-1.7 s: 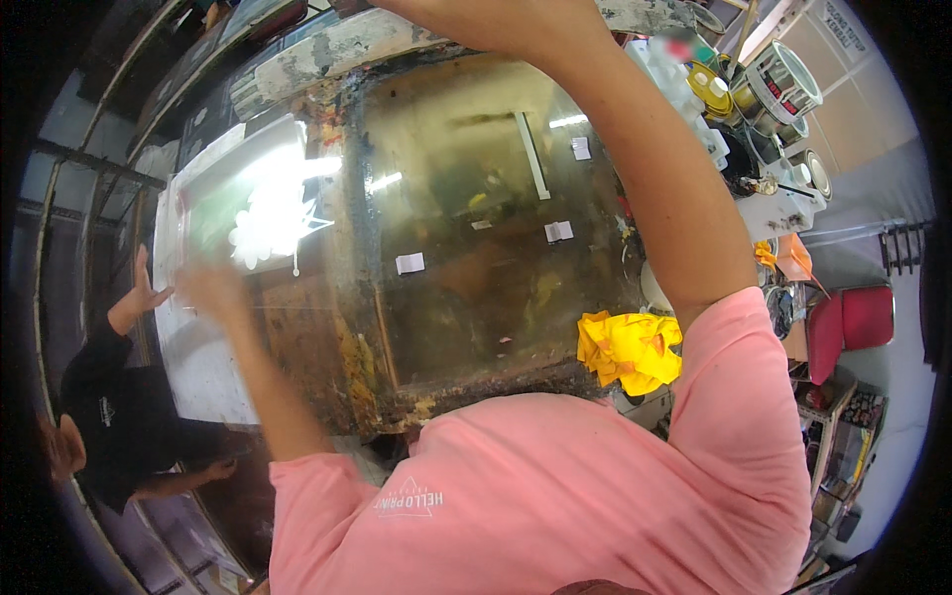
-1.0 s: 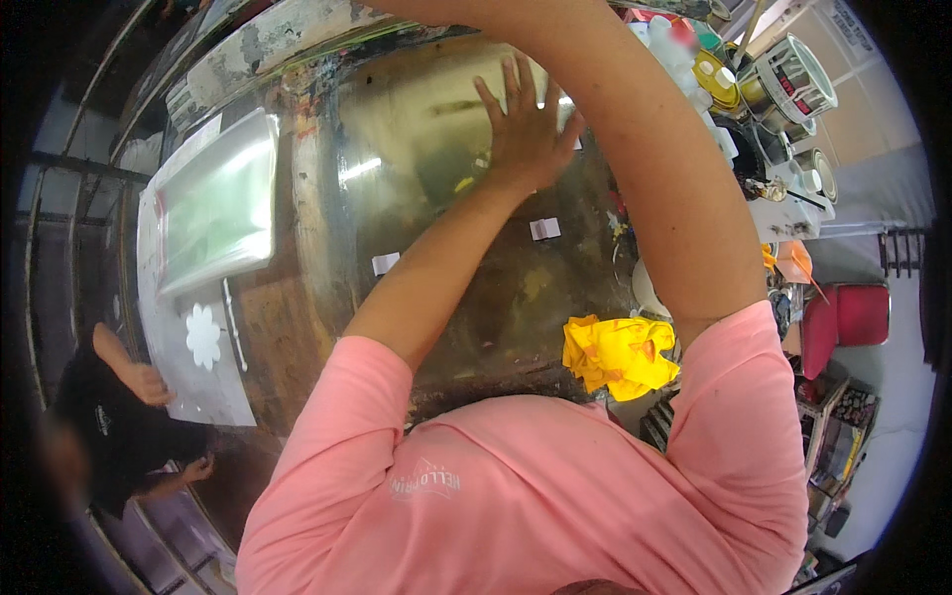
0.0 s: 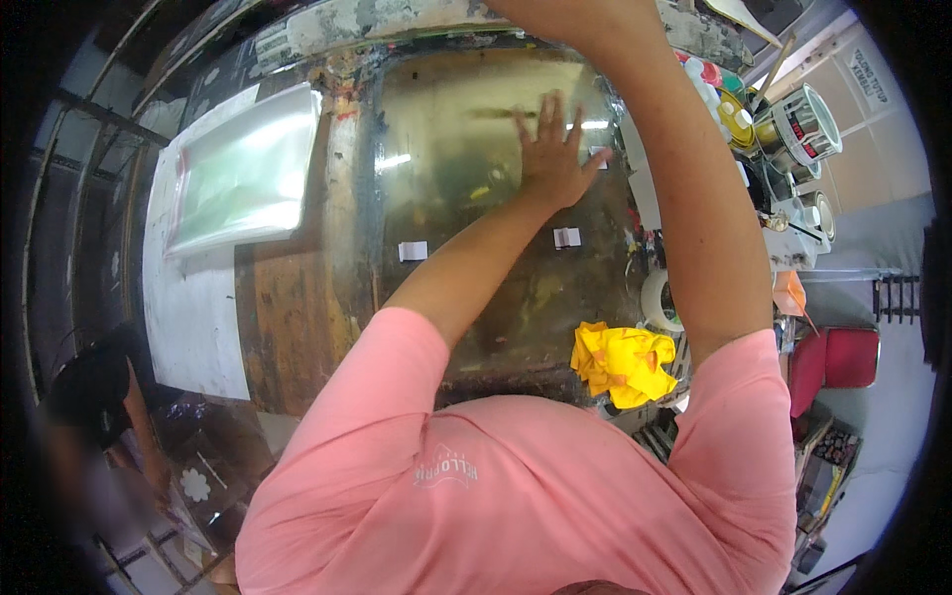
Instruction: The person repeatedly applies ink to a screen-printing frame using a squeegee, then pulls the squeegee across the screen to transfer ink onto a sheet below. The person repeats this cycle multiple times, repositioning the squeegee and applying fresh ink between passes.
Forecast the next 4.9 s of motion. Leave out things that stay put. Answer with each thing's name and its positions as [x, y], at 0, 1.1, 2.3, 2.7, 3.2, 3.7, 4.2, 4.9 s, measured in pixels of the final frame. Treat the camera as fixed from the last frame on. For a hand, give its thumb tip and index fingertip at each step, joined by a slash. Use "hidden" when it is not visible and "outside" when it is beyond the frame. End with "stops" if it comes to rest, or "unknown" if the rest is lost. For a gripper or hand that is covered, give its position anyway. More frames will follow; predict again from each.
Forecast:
screen-printing frame: [454, 18] [429, 13] [469, 10] [459, 10] [465, 13] [493, 144] [488, 114] [467, 58]
wooden squeegee: hidden hidden hidden hidden hidden [503, 198] [503, 102] [511, 102]
clear plastic sheet: hidden hidden [432, 151] [481, 169] [480, 169] [475, 184] [469, 208] [477, 179]
left hand: [601, 144]/[570, 94] [506, 143]/[471, 102] [504, 239]/[467, 176] [572, 276]/[536, 199] [560, 250]/[515, 179] [443, 260]/[388, 213] [405, 186]/[333, 163] [577, 304]/[548, 218]
right hand: outside outside outside outside outside [489, 217]/[496, 195] [477, 116]/[501, 82] outside

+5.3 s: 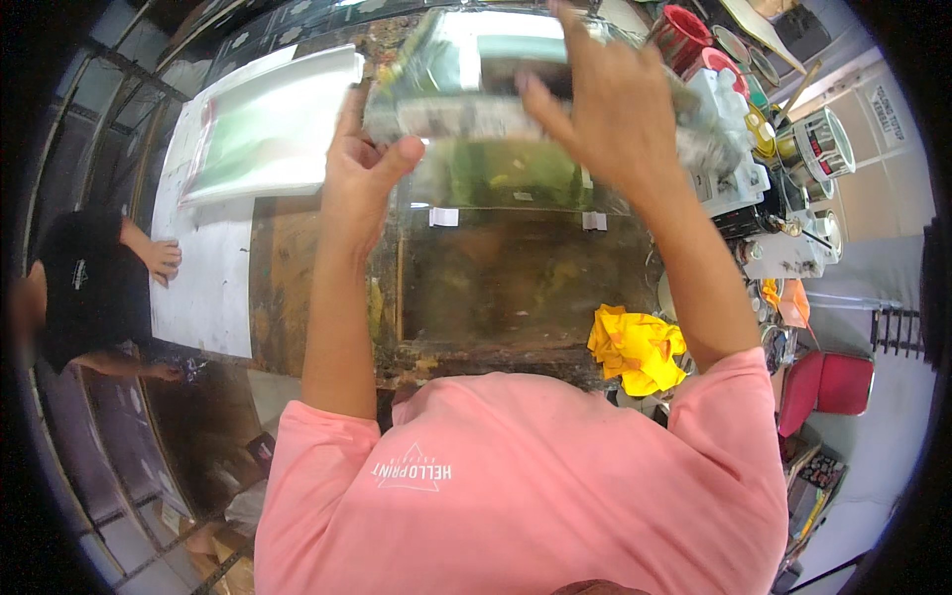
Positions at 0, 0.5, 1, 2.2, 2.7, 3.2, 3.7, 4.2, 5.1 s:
screen-printing frame: [528, 82] [531, 128] [533, 128] [539, 28] outside [531, 8] [528, 2] [520, 4] outside
wooden squeegee: [573, 80] [545, 206] [523, 57] outside outside outside outside outside hidden
clear plastic sheet: [506, 178] hidden hidden [521, 133] [538, 121] [281, 175] [186, 404] stops
clear plastic sheet: hidden hidden hidden hidden hidden hidden [266, 131] [264, 124] [515, 141]
left hand: [439, 146]/[388, 100] [467, 253]/[418, 198] [468, 254]/[414, 193] [465, 211]/[404, 160] [471, 124]/[437, 92] [209, 209]/[183, 190] [300, 161]/[282, 130] [311, 134]/[309, 127] [596, 265]/[579, 186]
right hand: [528, 83]/[555, 20] [515, 234]/[522, 199] [498, 57]/[516, 59] outside outside outside outside outside outside

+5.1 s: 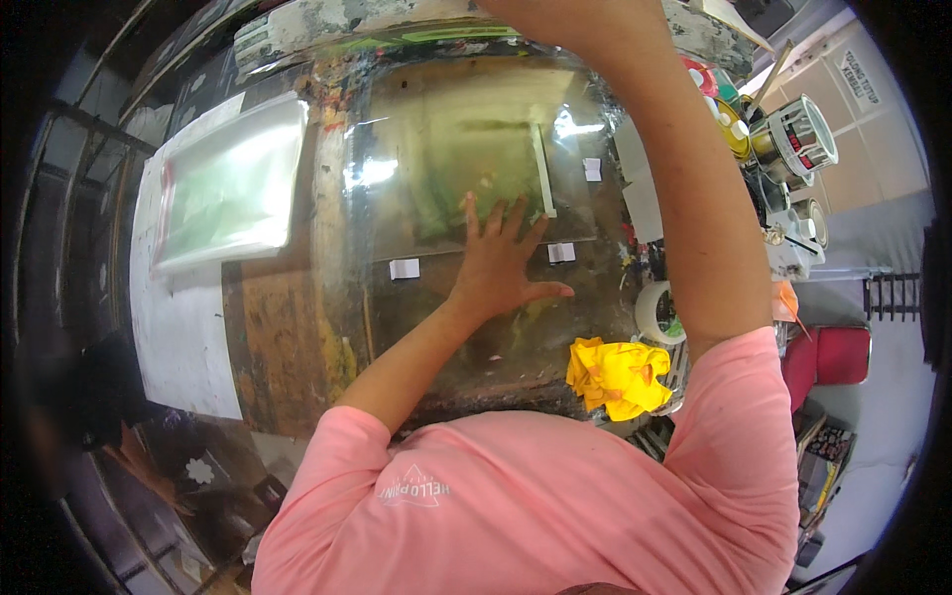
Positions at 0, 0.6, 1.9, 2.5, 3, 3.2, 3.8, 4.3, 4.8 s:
screen-printing frame: [454, 18] [463, 24] [479, 156] [479, 156] [487, 117] [475, 75] [461, 16] [443, 27] [455, 27]
wooden squeegee: hidden hidden [485, 133] [498, 172] [508, 117] [485, 21] outside outside outside
clear plastic sheet: [469, 178] [468, 182] hidden hidden [464, 206] [464, 206] [471, 166] [216, 231] [164, 340]
left hand: [568, 296]/[543, 214] [566, 294]/[538, 214] [434, 304]/[378, 250] [434, 292]/[373, 238] [381, 208]/[316, 168] [421, 231]/[339, 179] [395, 177]/[352, 144] [165, 285]/[138, 276] [272, 221]/[257, 202]
right hand: outside outside [453, 154]/[460, 128] [464, 194]/[479, 170] [459, 135]/[496, 111] [440, 29]/[502, 25] outside outside outside

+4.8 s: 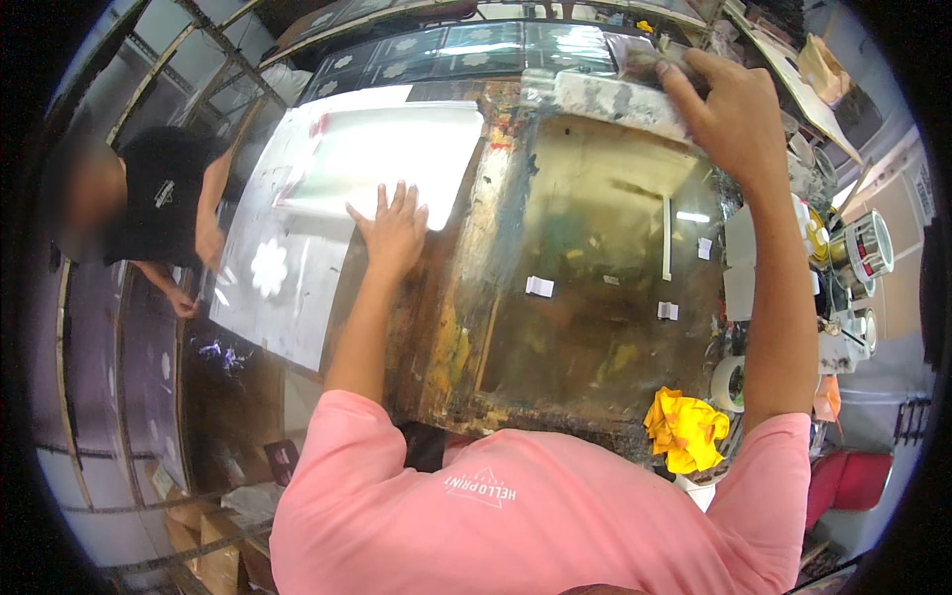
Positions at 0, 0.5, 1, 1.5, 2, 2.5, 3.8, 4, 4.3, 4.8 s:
screen-printing frame: [640, 101] [652, 107] [634, 97] [642, 105] [634, 109] [661, 159] [626, 217] [626, 217] [645, 192] [643, 99]
wooden squeegee: [677, 68] hidden hidden hidden hidden [683, 132] [633, 206] [637, 283] [677, 198] hidden
clear plastic sheet: [384, 164] [497, 196] [614, 233] [613, 231] [608, 232] [656, 260] [656, 260] [656, 260] [656, 260] [643, 220]
left hand: [421, 206]/[408, 185] [564, 255]/[551, 228] [656, 340]/[648, 266] [660, 344]/[650, 269] [660, 340]/[652, 268] [583, 220]/[539, 177] [550, 317]/[509, 249] [553, 307]/[511, 244] [563, 234]/[502, 179] [573, 279]/[537, 226]
right hand: [666, 65]/[687, 53] [659, 63]/[691, 83] [659, 44]/[688, 66] [663, 53]/[692, 75] [664, 68]/[688, 80] [643, 126]/[671, 106] [602, 213]/[614, 197] [605, 283]/[627, 263] [637, 198]/[666, 191] [662, 42]/[691, 72]

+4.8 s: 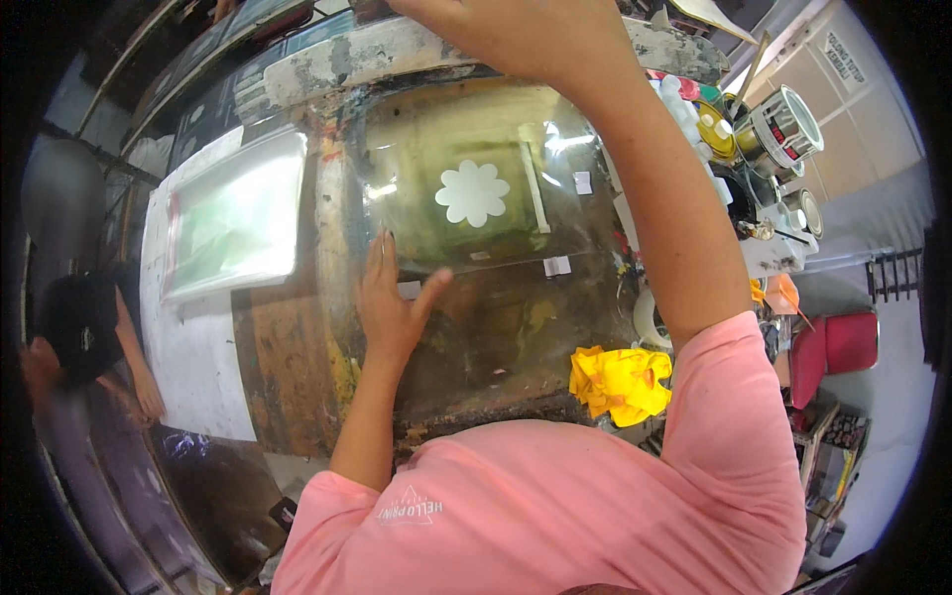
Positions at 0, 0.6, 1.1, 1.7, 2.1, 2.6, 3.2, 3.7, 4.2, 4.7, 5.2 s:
screen-printing frame: [446, 51] [433, 53] [436, 60] [445, 57] [444, 67] [437, 58] [440, 68] [480, 183] [477, 178] [477, 178] [470, 128]
wooden squeegee: hidden hidden [441, 11] hidden hidden hidden hidden [507, 265] [469, 124] [495, 197] [493, 109]
clear plastic sheet: [472, 193] [265, 241] [157, 464] [157, 464] [157, 464] hidden hidden hidden hidden hidden hidden
clear plastic sheet: hidden hidden [236, 222] [260, 215] [457, 197] [462, 205] stops
left hand: [440, 270]/[385, 230] [221, 294]/[189, 272] [238, 266]/[208, 245] [309, 222]/[309, 215] [540, 285]/[505, 209] [552, 298]/[516, 230] [501, 246]/[463, 203] [436, 307]/[375, 271] [440, 317]/[380, 271] [439, 310]/[370, 260] [398, 245]/[307, 199]
right hand: outside outside/[477, 11] [420, 6]/outside [406, 5]/[482, 12] [397, 8]/[470, 13] outside [409, 17]/[467, 3] [479, 286]/[485, 255] [434, 139]/[452, 125] [462, 220]/[474, 195] [437, 126]/[471, 99]

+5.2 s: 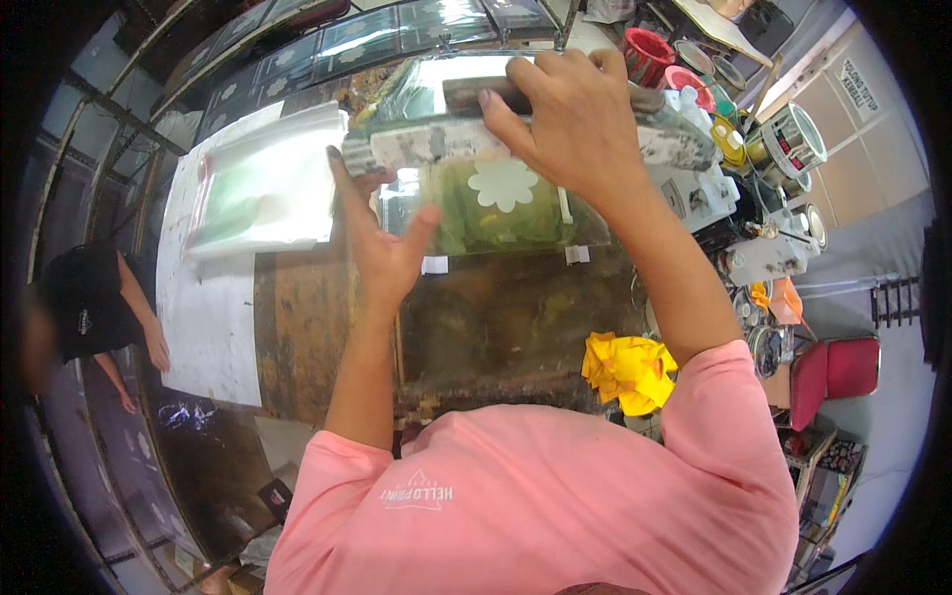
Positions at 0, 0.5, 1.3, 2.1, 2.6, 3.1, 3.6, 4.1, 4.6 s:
screen-printing frame: [513, 113] [493, 34] [481, 56] [488, 43] [485, 42] [490, 46] [488, 46] stops
wooden squeegee: [538, 95] [530, 60] [514, 8] [520, 1] hidden hidden hidden hidden hidden
clear plastic sheet: [498, 186] [502, 167] [144, 336] [144, 336] [144, 336] hidden hidden hidden hidden
clear plastic sheet: hidden hidden hidden [410, 178] [472, 180] [490, 183] stops
left hand: [439, 209]/[354, 163] [460, 203]/[415, 173] [216, 261]/[182, 249] [474, 207]/[464, 198] [573, 290]/[542, 210] [593, 285]/[547, 208] [589, 295]/[546, 218] stops
right hand: [490, 103]/[520, 85] outside/[530, 1] [494, 13]/outside [484, 3]/outside outside/[528, 2] outside/[529, 7] outside/[529, 8] outside/[527, 5] outside/[528, 11]

